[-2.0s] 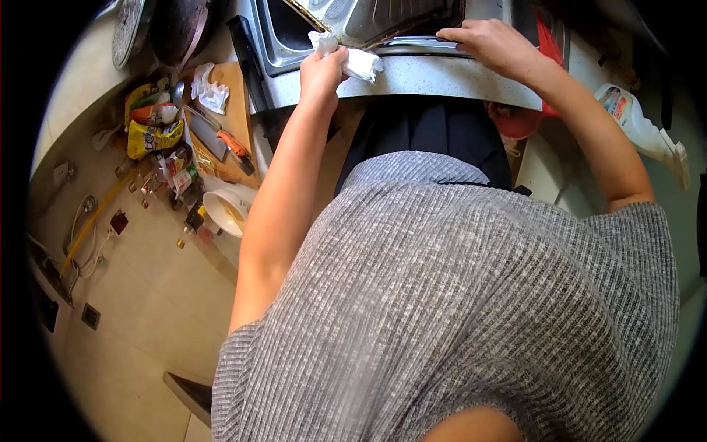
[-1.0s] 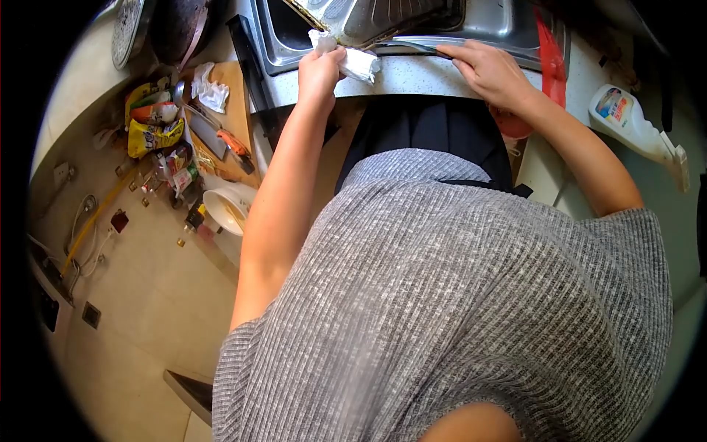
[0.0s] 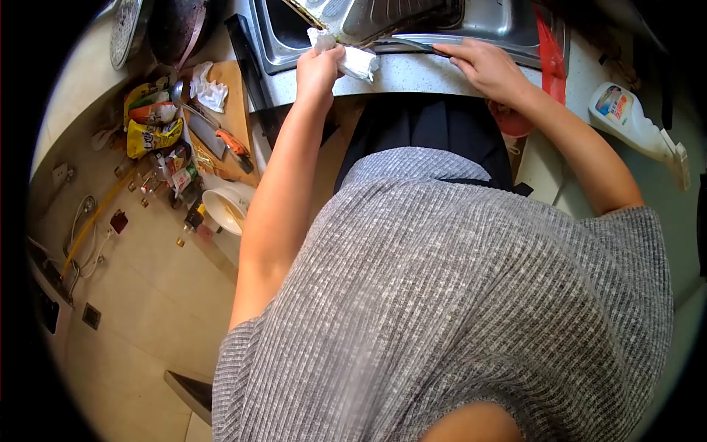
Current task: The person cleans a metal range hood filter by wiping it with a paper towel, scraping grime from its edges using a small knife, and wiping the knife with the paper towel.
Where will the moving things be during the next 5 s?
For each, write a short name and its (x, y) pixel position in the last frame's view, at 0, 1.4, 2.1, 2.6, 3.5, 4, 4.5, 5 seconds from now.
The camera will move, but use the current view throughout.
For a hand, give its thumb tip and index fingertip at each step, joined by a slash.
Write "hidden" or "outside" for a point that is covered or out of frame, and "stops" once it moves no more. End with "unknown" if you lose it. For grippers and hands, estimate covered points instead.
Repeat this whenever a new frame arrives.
right hand: (455, 57)/(439, 44) (445, 62)/(430, 49) (448, 58)/(434, 46) (449, 56)/(435, 44) (444, 53)/(430, 41) (445, 58)/(432, 45) (440, 60)/(428, 48) (448, 55)/(440, 43)

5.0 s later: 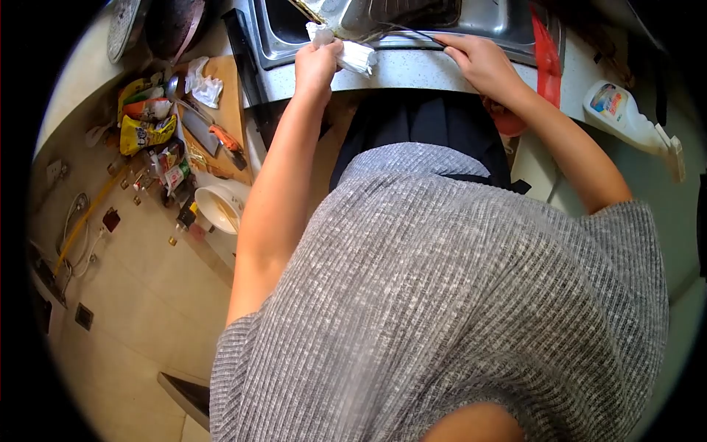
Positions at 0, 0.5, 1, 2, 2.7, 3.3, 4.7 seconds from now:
small black-handled knife: (429, 38) (425, 43) (425, 41) (444, 32) (425, 42) (431, 40) (442, 29)
right hand: (446, 50)/(438, 39) (447, 52)/(436, 42) (446, 48)/(438, 37) (459, 39)/(452, 31) (445, 50)/(436, 39) (450, 47)/(443, 37) (456, 32)/(453, 26)

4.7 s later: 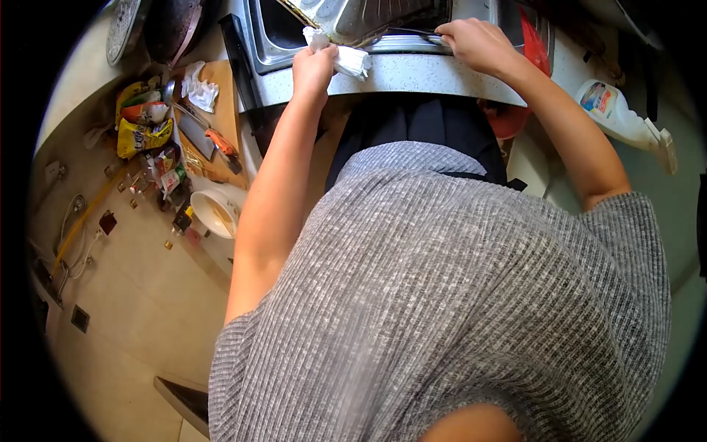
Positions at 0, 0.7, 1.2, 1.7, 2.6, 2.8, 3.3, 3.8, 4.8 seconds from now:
white paper towel: (340, 56) (340, 56) (341, 57) (340, 56) (307, 69) (307, 59) (309, 45) (308, 43) (324, 44)
small black-handled knife: (432, 33) (435, 34) (430, 36) (441, 31) (446, 35) (412, 50) (389, 58) (380, 60) (438, 28)
metal range hood filter: (360, 8) (360, 6) (359, 8) (359, 8) outside outside outside outside (353, 1)
left hand: (336, 47)/(334, 46) (335, 45)/(337, 47) (335, 46)/(338, 48) (335, 47)/(337, 49) (299, 72)/(308, 67) (290, 76)/(304, 58) (315, 60)/(308, 45) (315, 40)/(307, 36) (332, 44)/(330, 43)
right hand: (445, 36)/(443, 29) (449, 37)/(446, 31) (447, 38)/(446, 37) (454, 37)/(450, 33) (471, 55)/(455, 38) (445, 69)/(421, 49) (425, 84)/(399, 53) (417, 86)/(393, 58) (451, 34)/(448, 30)

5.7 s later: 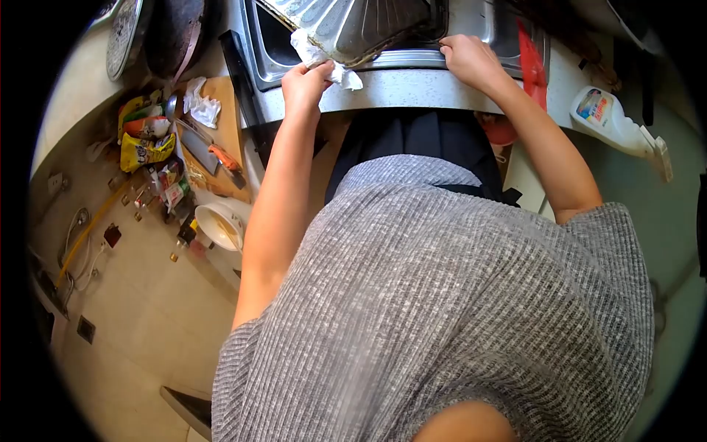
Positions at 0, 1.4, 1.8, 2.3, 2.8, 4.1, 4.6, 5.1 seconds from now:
white paper towel: (324, 62) (323, 62) (324, 61) (324, 61) (324, 61) (324, 61) (323, 61) (300, 76)
small black-handled knife: (434, 42) (447, 31) (437, 33) (440, 24) (445, 27) (444, 22) (449, 34) (459, 43)
left hand: (333, 62)/(330, 61) (332, 62)/(329, 61) (331, 63)/(328, 62) (331, 62)/(330, 61) (331, 62)/(330, 61) (332, 62)/(329, 60) (331, 62)/(328, 60) (305, 78)/(304, 75)
right hand: (445, 49)/(443, 47) (460, 32)/(456, 27) (449, 36)/(450, 36) (450, 30)/(448, 28) (455, 30)/(453, 27) (458, 25)/(450, 19) (461, 36)/(454, 33) (478, 40)/(464, 39)

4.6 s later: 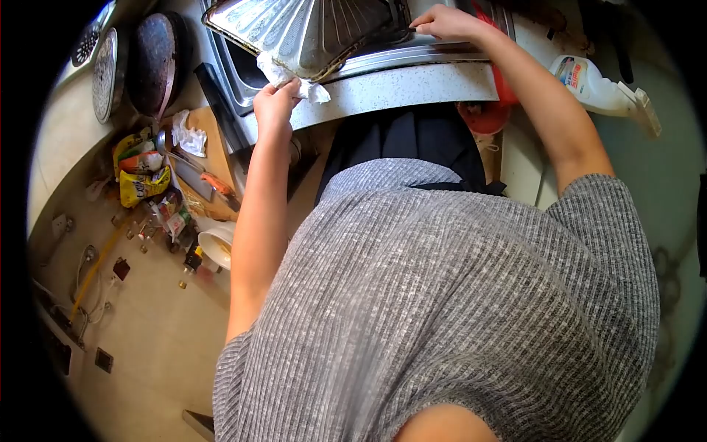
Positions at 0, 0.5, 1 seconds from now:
white paper towel: (291, 80) (270, 98) (295, 67)
small black-handled knife: (409, 30) (416, 36) (385, 66)
metal range hood filter: (302, 25) (287, 25) (287, 25)
left hand: (297, 79)/(295, 77) (275, 99)/(274, 96) (279, 88)/(291, 69)
right hand: (420, 30)/(414, 28) (432, 30)/(421, 32) (410, 58)/(391, 62)

